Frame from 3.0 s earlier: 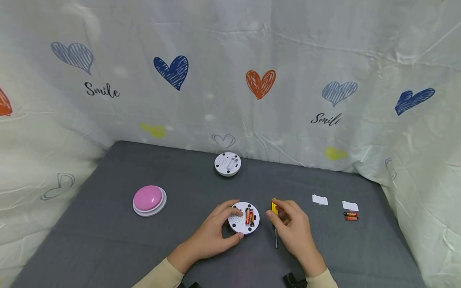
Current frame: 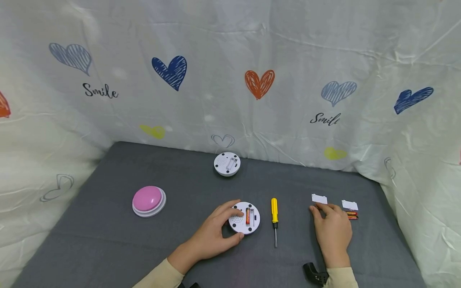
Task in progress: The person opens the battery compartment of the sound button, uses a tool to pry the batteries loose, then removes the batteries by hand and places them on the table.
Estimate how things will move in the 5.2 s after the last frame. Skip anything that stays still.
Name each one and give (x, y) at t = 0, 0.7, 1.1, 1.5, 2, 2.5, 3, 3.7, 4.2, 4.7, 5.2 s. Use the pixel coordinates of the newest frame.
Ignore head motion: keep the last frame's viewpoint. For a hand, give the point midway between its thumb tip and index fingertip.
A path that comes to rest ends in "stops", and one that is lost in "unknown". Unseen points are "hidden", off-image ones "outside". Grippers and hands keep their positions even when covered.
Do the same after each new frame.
orange and black battery: (248, 216) (248, 216) (248, 216) (248, 216) (248, 216) (249, 222) (251, 219) (254, 218) (274, 210) (300, 207) (309, 211)
right hand: (297, 203) (295, 202) (280, 200) (262, 202) (240, 213) (233, 219) (233, 218) (236, 215) (255, 206) (282, 203) (296, 208)

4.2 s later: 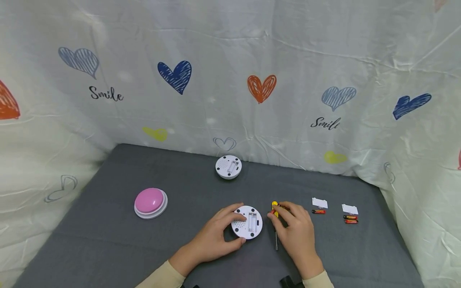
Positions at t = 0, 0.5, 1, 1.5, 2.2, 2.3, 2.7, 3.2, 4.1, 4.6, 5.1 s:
white round sound button: (246, 222) (247, 222) (246, 222) (246, 222) (247, 222) (247, 222) (246, 223) (246, 223) (248, 218) (255, 200) (260, 184)
orange and black battery: (275, 213) (301, 209) (310, 214) (319, 218) stops
left hand: (232, 227) (232, 227) (232, 227) (232, 227) (232, 228) (232, 228) (231, 228) (233, 228) (234, 224) (240, 203) (244, 189)
right hand: (256, 208) (282, 206) (297, 211) (297, 214) (289, 206) (283, 205) (258, 210) (232, 226) (236, 220) (243, 202) (248, 186)

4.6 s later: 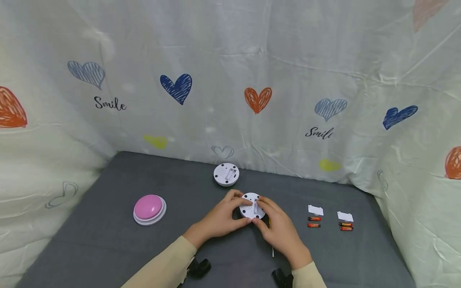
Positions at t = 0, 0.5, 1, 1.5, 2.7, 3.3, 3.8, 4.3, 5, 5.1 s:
white round sound button: (252, 206) (257, 190) (258, 182) stops
pink sound button with white base: (149, 210) (149, 210) (149, 210) (149, 210) (149, 210) (153, 209) (152, 210) (151, 211) (183, 214) (188, 215)
left hand: (238, 209) (241, 195) (243, 187) (242, 186) (184, 188) (147, 197) (144, 199) (147, 203) (176, 207) (180, 207)
right hand: (240, 208) (245, 192) (246, 184) (245, 183) (190, 189) (154, 201) (144, 205) (145, 205) (175, 206) (179, 207)

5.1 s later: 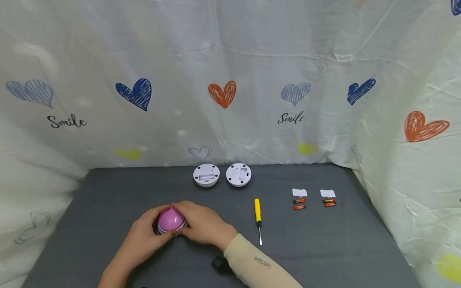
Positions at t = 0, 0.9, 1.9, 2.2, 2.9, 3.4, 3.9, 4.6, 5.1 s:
pink sound button with white base: (171, 221) (211, 224) (225, 227) (225, 227) (224, 225) stops
left hand: (163, 215) (197, 220) (210, 226) (209, 225) (209, 221) (207, 219) (208, 221) (206, 218) (204, 218)
right hand: (162, 214) (202, 219) (215, 222) (215, 223) (213, 224) (219, 227) (218, 224) (216, 221) (217, 218)

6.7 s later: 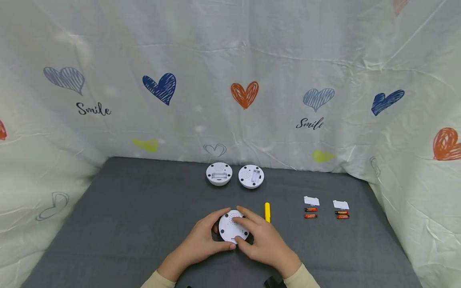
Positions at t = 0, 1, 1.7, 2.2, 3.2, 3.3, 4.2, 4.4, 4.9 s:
white plastic battery cover: (232, 234) (233, 233) (234, 234) (234, 235) (235, 232) (235, 232) (235, 233) (234, 232) (237, 219)

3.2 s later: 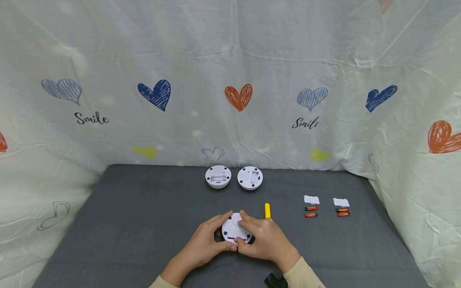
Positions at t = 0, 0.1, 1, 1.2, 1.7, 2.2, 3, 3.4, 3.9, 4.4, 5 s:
white plastic battery cover: (236, 234) (236, 234) (235, 234) (234, 234) (237, 221) (258, 202) (284, 198) stops
right hand: (224, 229) (225, 228) (219, 232) (218, 232) (227, 223) (245, 204) (268, 195) (272, 197) (270, 199) (269, 196) (252, 208)

